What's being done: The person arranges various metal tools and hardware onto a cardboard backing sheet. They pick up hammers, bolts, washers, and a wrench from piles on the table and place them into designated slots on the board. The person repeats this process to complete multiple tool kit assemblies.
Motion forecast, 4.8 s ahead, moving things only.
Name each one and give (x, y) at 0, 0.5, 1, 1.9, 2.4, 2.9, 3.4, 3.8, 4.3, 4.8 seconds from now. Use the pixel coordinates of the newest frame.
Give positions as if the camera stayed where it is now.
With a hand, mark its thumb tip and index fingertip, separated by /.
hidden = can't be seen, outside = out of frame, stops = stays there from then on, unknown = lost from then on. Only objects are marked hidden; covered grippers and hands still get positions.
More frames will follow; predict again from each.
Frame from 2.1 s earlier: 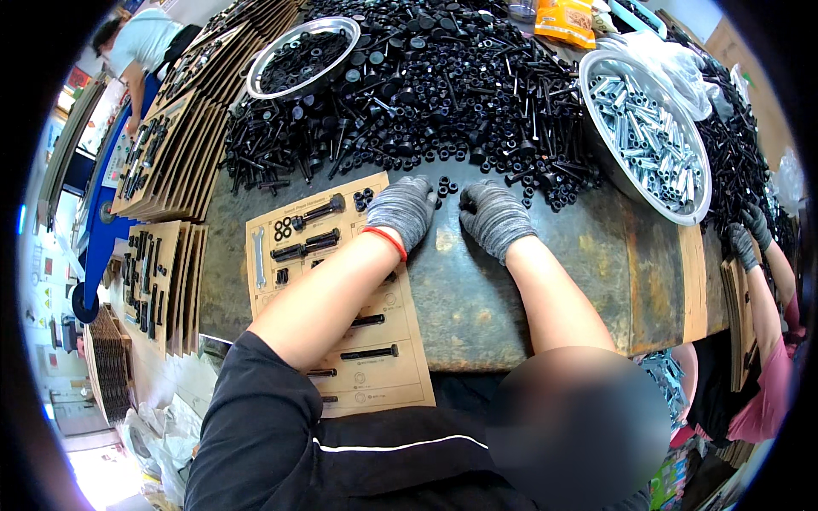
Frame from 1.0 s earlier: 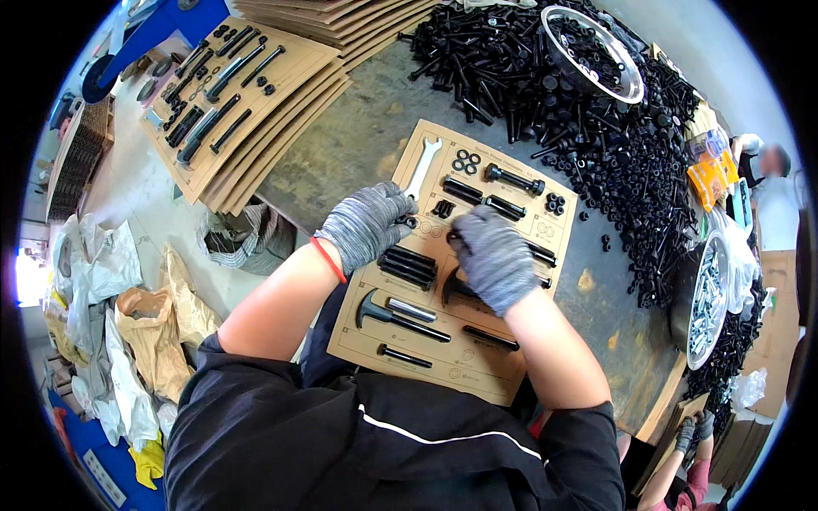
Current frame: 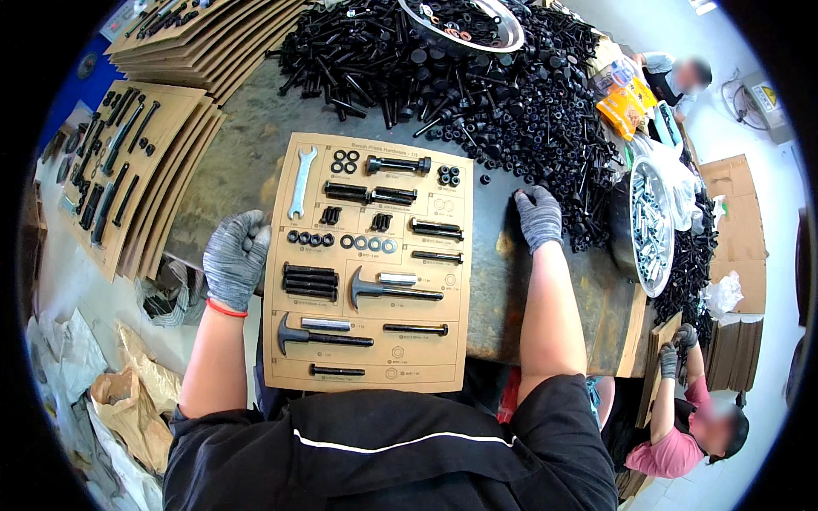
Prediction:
black lock nut: hidden hidden hidden hidden hidden hidden hidden hidden (463, 288) (399, 337)
right hand: (516, 193)/(522, 193) (507, 185)/(520, 172) (519, 191)/(523, 184) (518, 182)/(527, 169) (517, 187)/(528, 177) (485, 186)/(487, 170) (508, 250)/(511, 240) (457, 281)/(458, 270) (457, 306)/(461, 295) (404, 355)/(407, 343)

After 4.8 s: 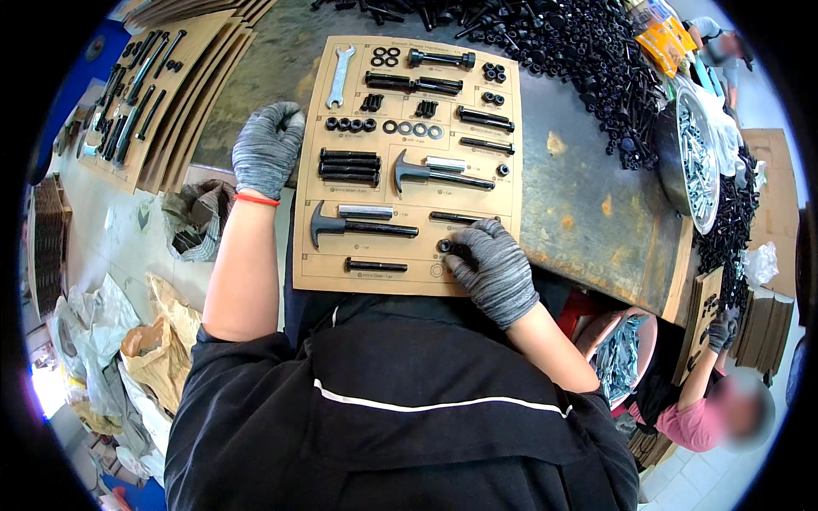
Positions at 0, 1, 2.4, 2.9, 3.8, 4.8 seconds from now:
cardboard hardware sheet: (410, 164) (410, 164) (376, 182) (355, 159) (330, 106) (143, 99)
black lock nut: (444, 245) (70, 116) stops
left hand: (300, 118)/(292, 109) (261, 163)/(260, 153) (313, 316)/(330, 293) (228, 218)/(242, 208) (200, 201)/(215, 144) (88, 159)/(87, 145)
right hand: (452, 255)/(455, 241) (550, 164)/(552, 165) (533, 184)/(535, 184) (500, 109)/(504, 87) (510, 12)/(503, 11) outside

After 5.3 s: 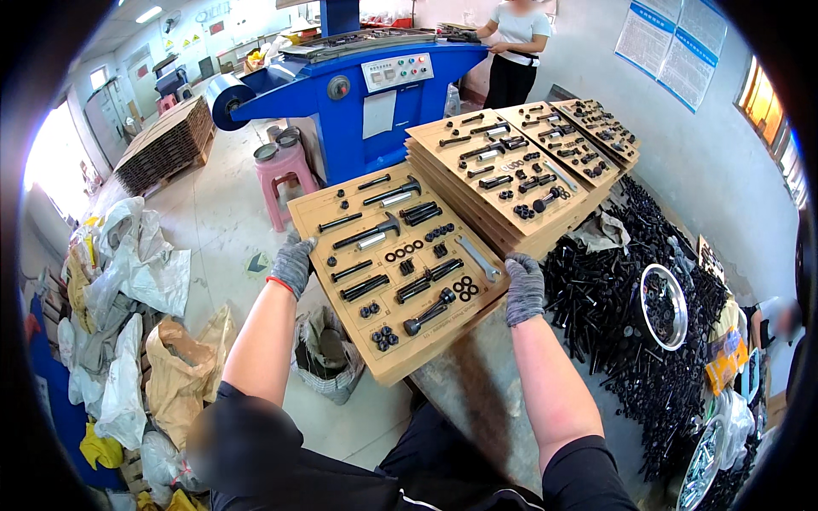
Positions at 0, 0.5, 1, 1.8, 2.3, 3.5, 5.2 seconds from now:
cardboard hardware sheet: hidden hidden hidden outside outside outside (551, 467)
left hand: (314, 239)/(309, 221) (310, 263)/(314, 266) (442, 430)/(439, 411) outside outside outside (584, 407)/(588, 401)
right hand: (505, 262)/(506, 256) (534, 309)/(529, 299) (556, 431)/(550, 426) outside outside outside (601, 426)/(605, 419)

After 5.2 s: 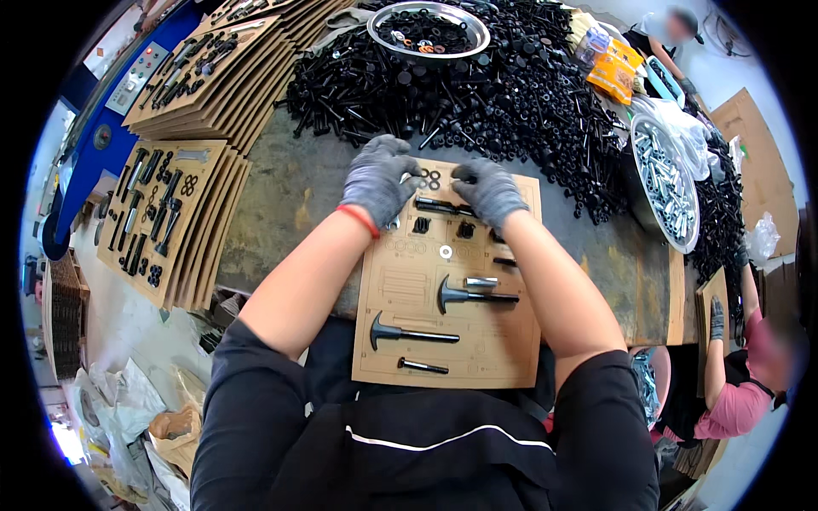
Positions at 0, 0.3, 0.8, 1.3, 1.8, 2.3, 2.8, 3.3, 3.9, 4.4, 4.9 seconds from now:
black knob-head bolt: hidden hidden hidden hidden hidden hidden (390, 137) (390, 128) (462, 186) stops
black knob-head bolt: hidden hidden hidden hidden hidden hidden hidden hidden (495, 175) (481, 183) (479, 182)
left hand: (405, 187)/(403, 177) (413, 186)/(414, 174) (417, 187)/(416, 176) (388, 156)/(385, 147) (423, 186)/(425, 171) (418, 188)/(415, 176) (405, 146)/(389, 134) (397, 138)/(379, 137) (445, 196)/(442, 177) (447, 194)/(440, 180) (405, 187)/(396, 157)
right hand: (460, 194)/(463, 184) (430, 189)/(431, 181) (432, 189)/(435, 184) (446, 140)/(436, 128) (440, 191)/(440, 184) (432, 191)/(435, 184) (447, 150)/(443, 134) (444, 140)/(428, 130) (507, 190)/(509, 176) (492, 188)/(489, 184) (514, 165)/(515, 146)

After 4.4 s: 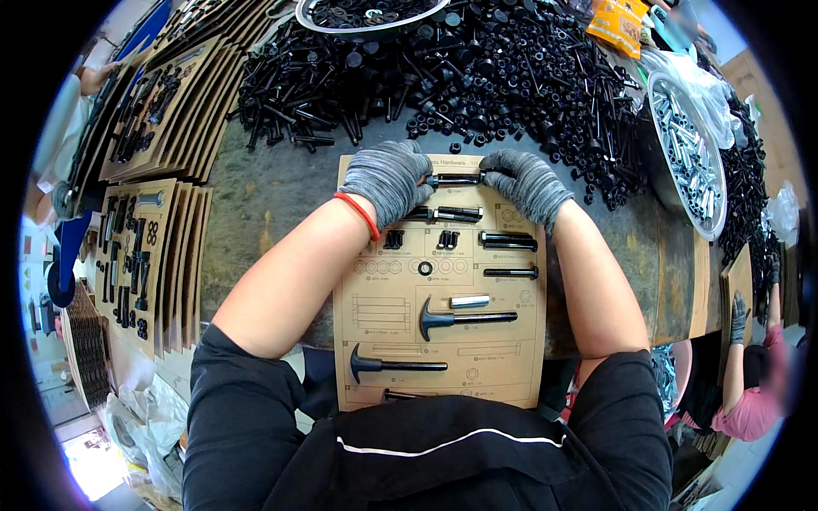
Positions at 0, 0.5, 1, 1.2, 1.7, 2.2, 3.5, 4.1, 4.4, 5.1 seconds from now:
pair of black bolts: hidden hidden hidden hidden hidden hidden hidden (310, 140) (295, 152) (252, 175)
handful of metal washers: hidden hidden (386, 20) (393, 22) (422, 124) (453, 267) (437, 265) (426, 264) stops
left hand: (429, 191)/(421, 173) (373, 193)/(359, 158) (351, 183)/(347, 166) (353, 183)/(349, 165) (348, 180)/(346, 163) (414, 285)/(423, 261) (420, 299)/(427, 266) (307, 154)/(304, 133) (294, 163)/(293, 149) (257, 189)/(245, 186)
right hand: (486, 176)/(482, 168) (511, 146)/(511, 121) (394, 23)/(389, 17) (398, 23)/(398, 17) outside (460, 268)/(461, 257) (459, 304)/(469, 267) (389, 168)/(396, 152) (331, 125)/(337, 117) (320, 142)/(327, 132)

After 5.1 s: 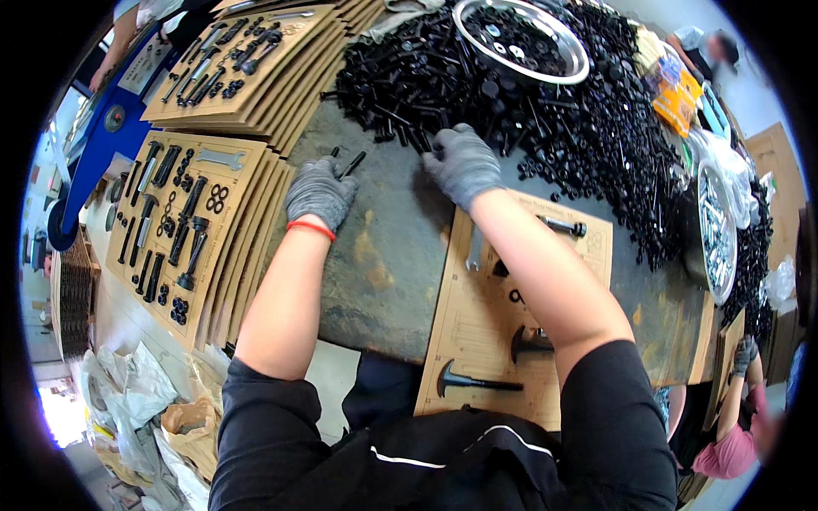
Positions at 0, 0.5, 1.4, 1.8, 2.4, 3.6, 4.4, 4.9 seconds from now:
pair of black bolts: (343, 164) (352, 234) (471, 323) (471, 321) (475, 321) (474, 323) hidden hidden
black hex bolt: (419, 143) (474, 201) (571, 325) (569, 314) (473, 340) (473, 334) hidden hidden
black hex bolt: (431, 143) (493, 194) (601, 308) (590, 300) (480, 346) (472, 341) hidden hidden
handful of metal washers: (516, 296) (516, 296) (516, 296) (516, 296) (516, 296) (516, 296) (542, 298) (533, 298)
left hand: (344, 180)/(328, 173) (346, 261)/(340, 253) (446, 341)/(449, 296) (447, 343)/(452, 301) (464, 346)/(458, 307) (448, 328)/(449, 288) (533, 340)/(530, 291) (526, 339)/(513, 286)
right hand: (434, 154)/(440, 146) (582, 244)/(586, 236) (598, 326)/(601, 322) (574, 329)/(583, 317) (490, 350)/(497, 330) (592, 319)/(594, 310) (540, 328)/(549, 297) (534, 331)/(541, 299)

